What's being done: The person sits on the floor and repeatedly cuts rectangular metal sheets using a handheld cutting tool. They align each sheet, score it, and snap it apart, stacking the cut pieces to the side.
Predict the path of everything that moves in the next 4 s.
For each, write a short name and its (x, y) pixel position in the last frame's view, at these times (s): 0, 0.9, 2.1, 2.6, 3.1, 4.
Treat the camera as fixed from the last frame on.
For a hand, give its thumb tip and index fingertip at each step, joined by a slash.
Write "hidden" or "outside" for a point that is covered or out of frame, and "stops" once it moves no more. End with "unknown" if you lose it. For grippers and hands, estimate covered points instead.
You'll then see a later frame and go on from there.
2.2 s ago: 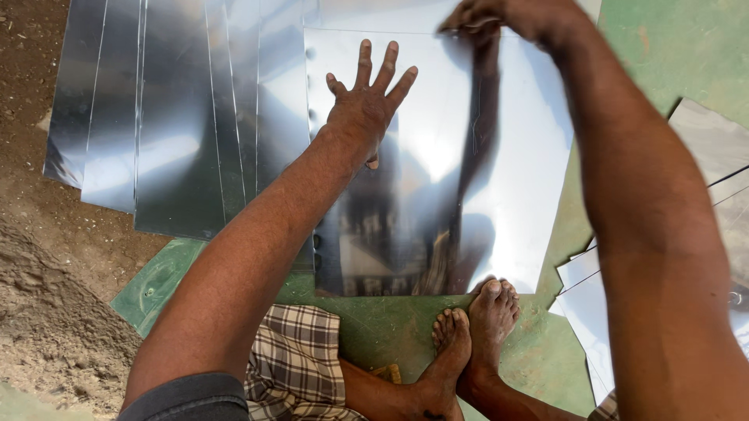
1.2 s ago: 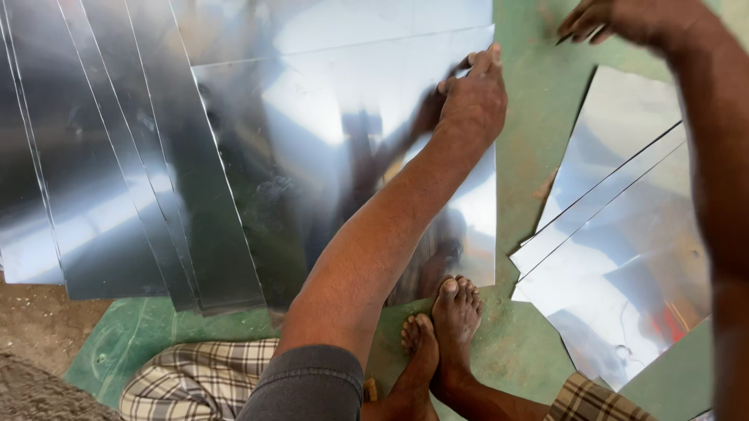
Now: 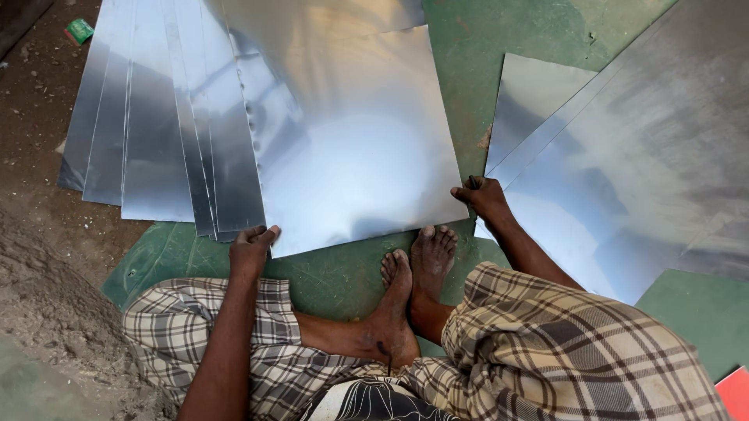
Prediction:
square metal template sheet: (345, 138) (479, 137) (618, 218) (638, 233) (405, 124) (325, 137)
thin metal scribing tool: (473, 187) (621, 173) hidden hidden (525, 199) (439, 178)
long shiny metal sheet: (322, 29) (507, 12) (664, 92) (592, 171) stops
left hand: (275, 227)/(264, 229) (343, 202)/(346, 204) (519, 233)/(523, 218) (588, 259)/(586, 238) (327, 179)/(330, 164) (241, 203)/(222, 194)
right hand: (453, 190)/(468, 197) (584, 177)/(592, 182) (622, 325)/(625, 340) (665, 324)/(662, 339) (513, 186)/(515, 186) (427, 187)/(424, 183)

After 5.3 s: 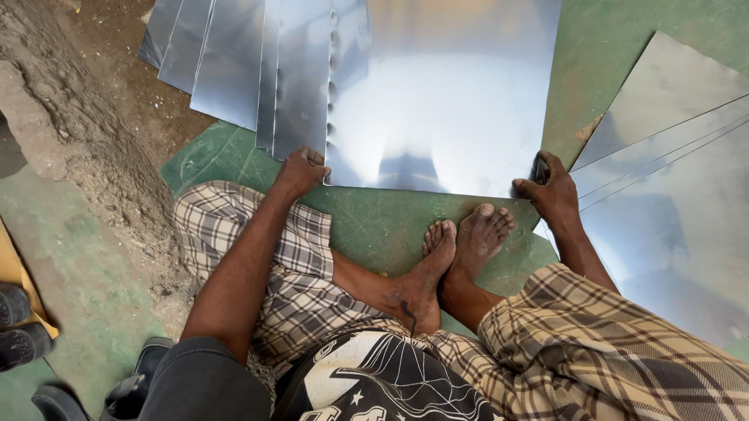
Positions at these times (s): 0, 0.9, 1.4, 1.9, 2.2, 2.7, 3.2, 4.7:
square metal template sheet: (435, 88) (435, 91) (429, 94) (429, 101) (426, 103) (431, 98) (438, 106) (424, 114)
thin metal scribing tool: (540, 170) hidden hidden hidden hidden (588, 222) outside outside
left hand: (329, 170)/(320, 164) (319, 181)/(339, 145) (313, 181)/(331, 150) (311, 183)/(330, 154) (309, 188)/(328, 156) (372, 93)/(369, 60) (371, 95)/(412, 11) (454, 76)/(475, 36)
right hand: (517, 185)/(544, 155) (522, 203)/(527, 163) (516, 209)/(517, 173) (512, 215)/(518, 179) (511, 222)/(514, 185) (597, 231)/(601, 232) (504, 56)/(505, 49) outside

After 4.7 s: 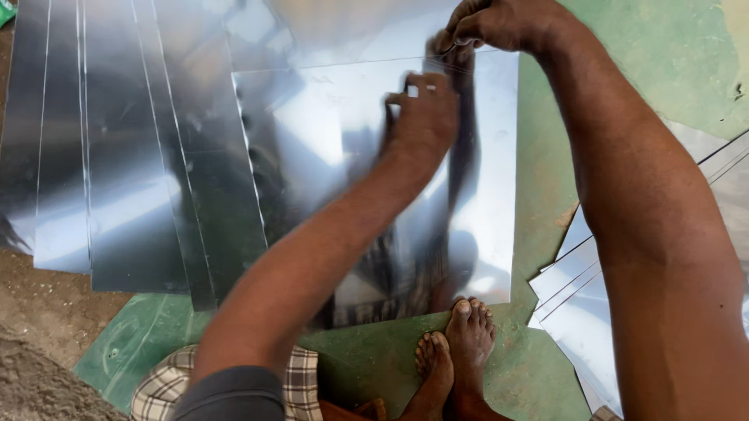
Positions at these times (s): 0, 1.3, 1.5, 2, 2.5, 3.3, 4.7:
square metal template sheet: (384, 189) (375, 155) (383, 152) (357, 164) (410, 187) (605, 289) (316, 141)
thin metal scribing tool: (452, 47) (501, 249) (507, 228) (481, 228) hidden hidden (455, 222)
long shiny metal sheet: (369, 37) (369, 37) (369, 37) (369, 57) (498, 60) outside (714, 263)
left hand: (408, 144)/(423, 97) (314, 268)/(279, 237) (313, 249)/(277, 231) (261, 221)/(246, 220) (304, 198)/(304, 195) (510, 281)/(496, 263) (201, 216)/(198, 201)
right hand: (459, 35)/(450, 34) (501, 255)/(502, 240) (491, 230)/(494, 229) (462, 194)/(468, 178) (541, 233)/(535, 207) (630, 369)/(619, 376) (454, 222)/(448, 212)

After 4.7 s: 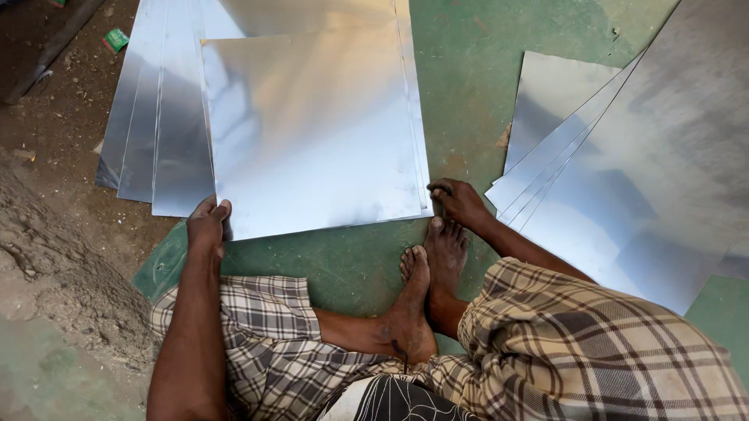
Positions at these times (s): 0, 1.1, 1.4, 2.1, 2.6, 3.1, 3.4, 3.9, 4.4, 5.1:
square metal template sheet: (316, 131) (340, 124) (370, 132) (372, 134) (371, 137) (370, 140) (370, 147) (367, 150) (379, 152) (385, 156)
thin metal scribing tool: (439, 189) (481, 183) (483, 190) hidden hidden hidden hidden hidden hidden (275, 77)
left hand: (230, 201)/(228, 192) (261, 200)/(248, 196) (301, 213)/(282, 203) (288, 249)/(296, 205) (289, 245)/(297, 208) (289, 249)/(295, 212) (285, 253)/(294, 217) (304, 241)/(300, 244) (319, 156)/(325, 81) (327, 167)/(335, 91)
right hand: (437, 188)/(432, 183) (458, 159)/(464, 165) (467, 196)/(485, 207) (477, 219)/(473, 189) (477, 216)/(471, 189) (476, 223)/(471, 196) (475, 226)/(469, 198) (483, 239)/(476, 213) (562, 155)/(579, 152) (283, 70)/(276, 74)

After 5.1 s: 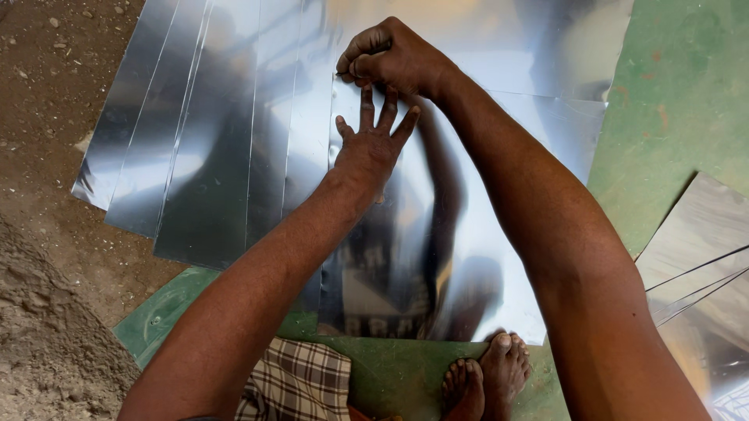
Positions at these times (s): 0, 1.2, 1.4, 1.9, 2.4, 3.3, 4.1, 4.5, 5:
square metal template sheet: (451, 216) (431, 212) (420, 208) (413, 205) (423, 189) (386, 176) (600, 276) (671, 382) (669, 382)
thin metal scribing tool: (346, 74) (503, 82) (501, 90) (634, 119) (572, 336) hidden outside hidden hidden
long shiny metal sheet: (486, 53) (486, 53) (486, 53) (486, 53) (486, 53) (454, 88) outside outside outside
left hand: (375, 203)/(415, 113) (462, 174)/(476, 134) (569, 170)/(581, 139) (545, 169)/(573, 124) (371, 260)/(369, 226) (313, 216)/(278, 206) (405, 271)/(404, 276) (552, 334)/(549, 327) (552, 358)/(550, 346)
right hand: (360, 69)/(348, 70) (515, 83)/(504, 79) (529, 85)/(512, 82) (649, 119)/(632, 117) (568, 333)/(564, 334) (505, 254)/(517, 266) outside/(709, 412) outside outside

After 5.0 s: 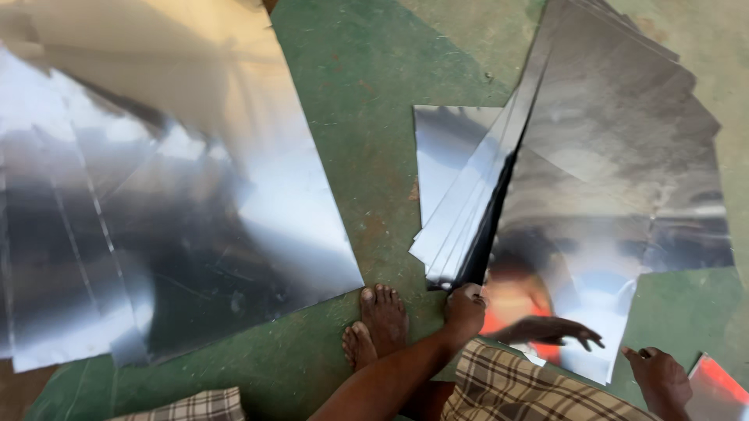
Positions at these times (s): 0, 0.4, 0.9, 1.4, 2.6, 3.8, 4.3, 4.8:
square metal template sheet: (568, 257) (573, 238) (338, 159) (260, 198) (312, 181) (323, 199) (326, 198) (332, 201)
thin metal scribing tool: hidden hidden (436, 245) hidden (446, 212) hidden hidden hidden
long shiny metal sheet: (591, 146) (514, 319) stops
long shiny metal sheet: (199, 134) (199, 134) (199, 134) (199, 134) (246, 86) (296, 115) hidden hidden
left hand: (483, 296)/(479, 288) (505, 272)/(506, 263) (251, 251)/(249, 235) (176, 291)/(171, 282) (244, 284)/(241, 288) (255, 335)/(232, 291) (254, 336)/(249, 288) (254, 329)/(254, 290)
right hand: (613, 338)/(627, 348) (578, 311)/(566, 314) (432, 245)/(426, 225) (376, 240)/(354, 227) (425, 217)/(433, 212) (436, 287)/(437, 249) (437, 281)/(436, 248) (439, 279)/(436, 248)

